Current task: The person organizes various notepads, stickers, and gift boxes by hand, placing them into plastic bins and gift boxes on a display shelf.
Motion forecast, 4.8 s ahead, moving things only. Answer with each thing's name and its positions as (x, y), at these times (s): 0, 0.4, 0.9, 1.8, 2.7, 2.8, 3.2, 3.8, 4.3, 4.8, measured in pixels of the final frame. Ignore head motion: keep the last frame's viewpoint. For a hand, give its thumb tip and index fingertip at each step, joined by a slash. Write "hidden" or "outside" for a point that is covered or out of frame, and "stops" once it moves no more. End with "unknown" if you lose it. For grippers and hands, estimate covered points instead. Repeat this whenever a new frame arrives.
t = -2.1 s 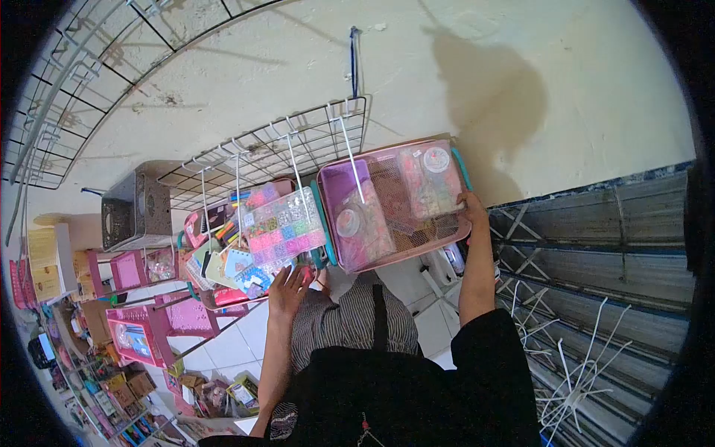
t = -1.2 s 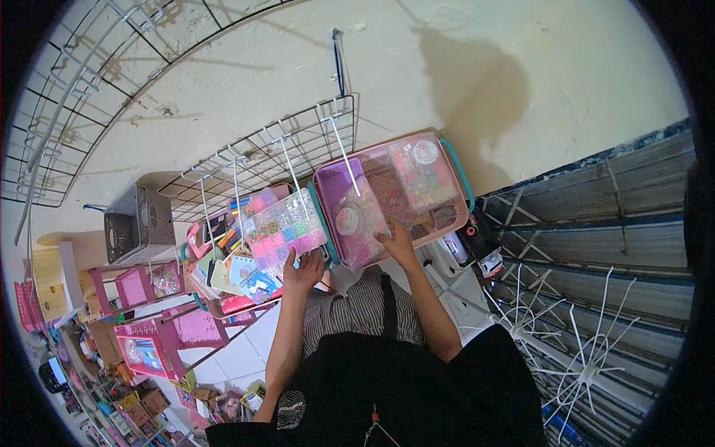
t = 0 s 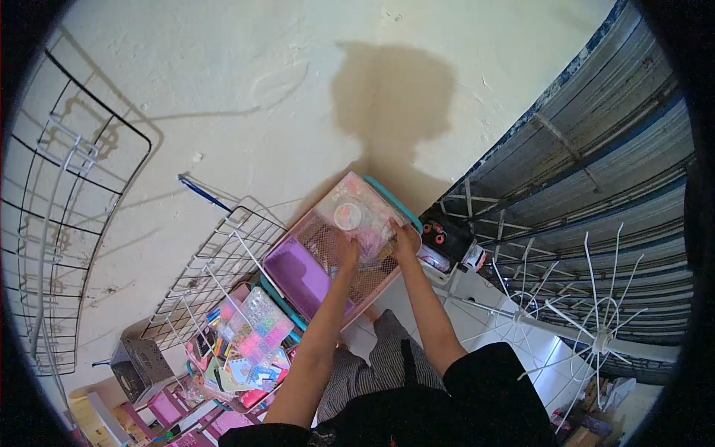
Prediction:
clear compartment box of colorful beads: (258, 324) (258, 324) (258, 324) (258, 324) (274, 324) (285, 318) (357, 234) (417, 281) (406, 304) (393, 298)
left hand: (353, 234)/(336, 220) (360, 231)/(336, 220) (355, 237)/(337, 226) (350, 268)/(332, 252) (260, 358)/(268, 351) (267, 351)/(273, 344) (315, 253)/(319, 246) (355, 228)/(358, 235) (354, 227)/(359, 234) (358, 223)/(362, 223)
right hand: (390, 221)/(397, 225) (394, 218)/(399, 228) (392, 222)/(398, 222) (387, 243)/(400, 231) (299, 325)/(299, 314) (316, 320)/(316, 309) (390, 259)/(394, 245) (441, 310)/(447, 301) (429, 329)/(436, 322) (414, 317)/(421, 313)

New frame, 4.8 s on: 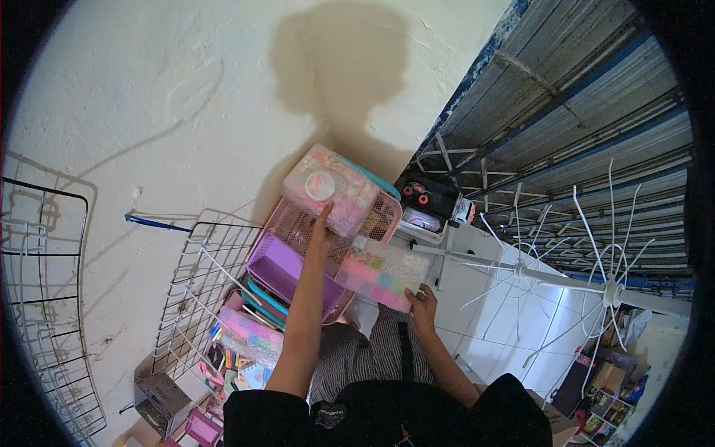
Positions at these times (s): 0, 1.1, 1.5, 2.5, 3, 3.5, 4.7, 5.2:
clear compartment box of colorful beads: (383, 274) (370, 237) (368, 215) hidden hidden hidden hidden hidden
clear compartment box of pastel and white beads: (250, 339) (250, 339) (250, 339) (250, 339) (250, 339) (252, 339) (412, 284) (405, 291)
left hand: (330, 205)/(335, 202) (322, 197)/(329, 193) (323, 199)/(329, 197) (335, 214)/(328, 212) (283, 326)/(274, 318) (259, 356)/(252, 359) (312, 213)/(342, 205) (308, 209)/(334, 207)
right hand: (408, 291)/(415, 285) (383, 253)/(391, 248) (365, 222)/(372, 215) (364, 234)/(365, 221) (297, 301)/(293, 290) (271, 337)/(272, 326) (429, 308)/(433, 294) (426, 315)/(429, 299)

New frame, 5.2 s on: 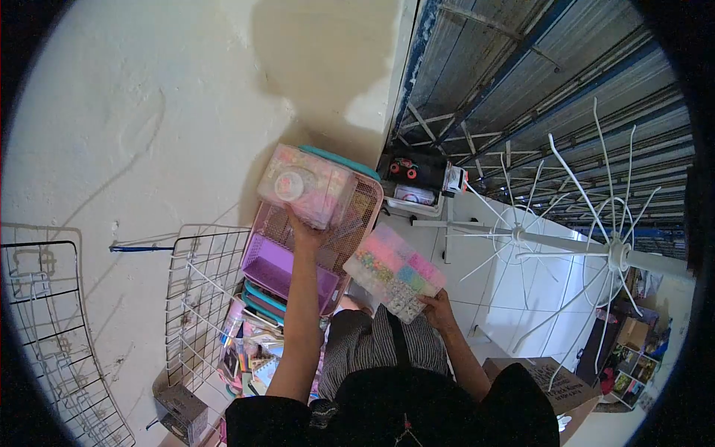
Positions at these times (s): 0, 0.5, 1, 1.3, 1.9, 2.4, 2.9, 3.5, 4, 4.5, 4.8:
clear bead kit box with round white spool: (305, 186) (304, 183) (306, 167) (315, 149) (322, 142) hidden hidden hidden hidden hidden hidden
clear bead kit box with round white spool: hidden hidden hidden (304, 191) (303, 181) (303, 181) (306, 189) (303, 187) (297, 227) (307, 205) (307, 192)
clear compartment box of pastel and white beads: (394, 273) (395, 271) (374, 269) (350, 247) (353, 247) (349, 246) (350, 243) (353, 244) (331, 192) (328, 178) hidden
left hand: (285, 205)/(313, 199) (283, 200)/(314, 193) (296, 189)/(309, 195) (303, 184)/(314, 182) (333, 162)/(315, 149) (322, 153)/(313, 144) (293, 201)/(301, 200) (294, 199)/(295, 195) (288, 241)/(293, 234) (294, 223)/(299, 216) (297, 208)/(303, 202)
right hand: (421, 296)/(422, 278) (426, 294)/(427, 274) (401, 282)/(400, 269) (369, 251)/(367, 240) (366, 253)/(368, 240) (367, 255)/(368, 242) (369, 253)/(371, 240) (373, 255)/(375, 240) (353, 220)/(356, 206) (345, 197)/(340, 192) (357, 193)/(355, 189)

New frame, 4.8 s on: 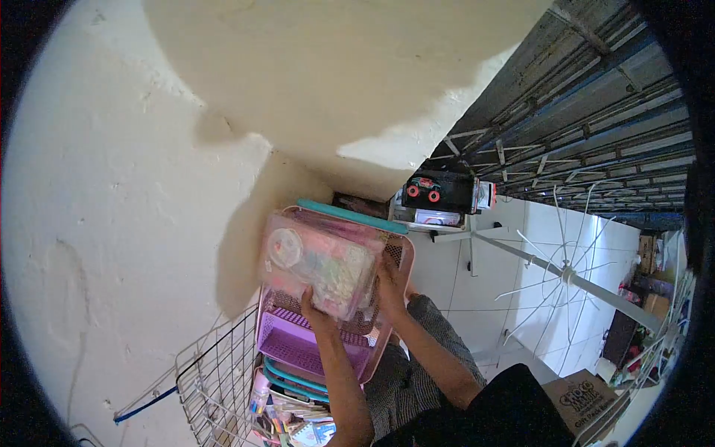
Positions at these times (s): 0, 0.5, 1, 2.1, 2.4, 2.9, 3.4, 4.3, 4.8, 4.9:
left hand: (308, 289)/(314, 273) (316, 274)/(324, 264) (305, 285)/(312, 269) (399, 313)/(385, 305) (393, 310)/(385, 307) (389, 289)/(385, 286) (388, 275)/(385, 272) (384, 273)/(381, 271) (392, 291)/(390, 288) (394, 296)/(392, 293)
right hand: (382, 258)/(377, 247) (356, 265)/(378, 236) (361, 273)/(377, 242) (406, 216)/(403, 212) (378, 214)/(373, 210) (368, 210)/(364, 206) (358, 199)/(354, 195) (359, 206)/(355, 203) (373, 217)/(370, 213) (372, 219)/(368, 214)

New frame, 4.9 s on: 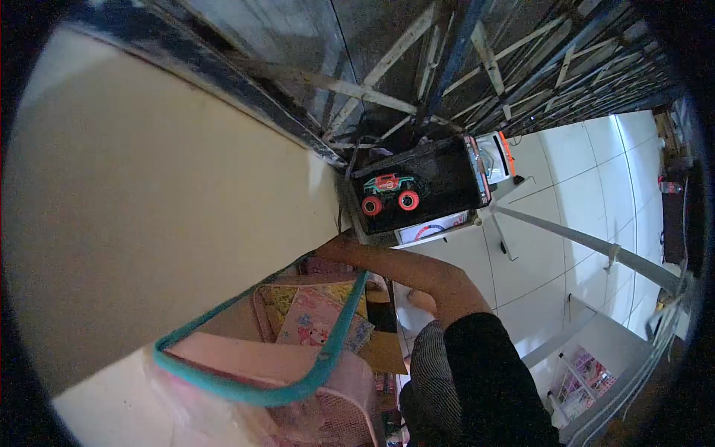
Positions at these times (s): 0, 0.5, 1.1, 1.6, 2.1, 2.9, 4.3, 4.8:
clear bead kit box with round white spool: hidden (281, 265) (261, 308) (192, 432) (207, 441) (210, 438) (206, 432) (206, 432)
left hand: (383, 418)/(382, 407) outside/(379, 446) outside outside outside/(219, 429) outside/(230, 428) outside unknown
right hand: (334, 270)/(328, 264) (303, 281)/(288, 275) (356, 333)/(323, 329) outside outside outside/(148, 416) unknown

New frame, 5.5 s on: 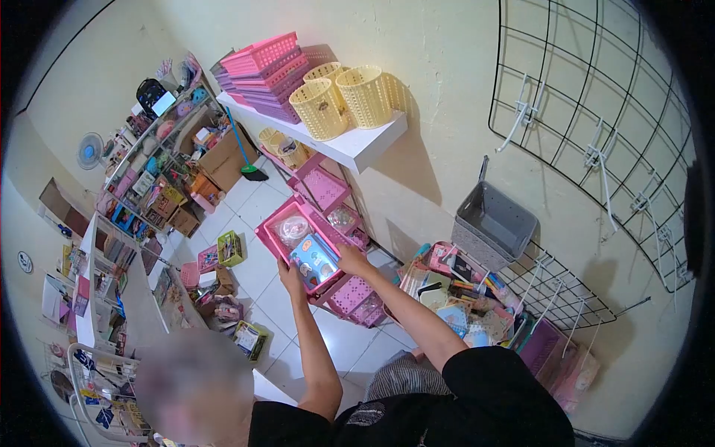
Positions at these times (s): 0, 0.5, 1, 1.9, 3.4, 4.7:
pink basket with blue notepads and round container: (305, 246) (306, 245) (467, 354) (534, 389) (551, 388) (553, 372)
left hand: (291, 260)/(282, 253) (283, 264)/(273, 248) (378, 325)/(405, 311) (501, 385)/(506, 374) (507, 372)/(508, 368) (540, 373)/(536, 369)
right hand: (340, 259)/(334, 247) (354, 268)/(346, 247) (515, 362)/(508, 344) (561, 418)/(559, 418) (546, 409)/(549, 399) (569, 396)/(568, 396)

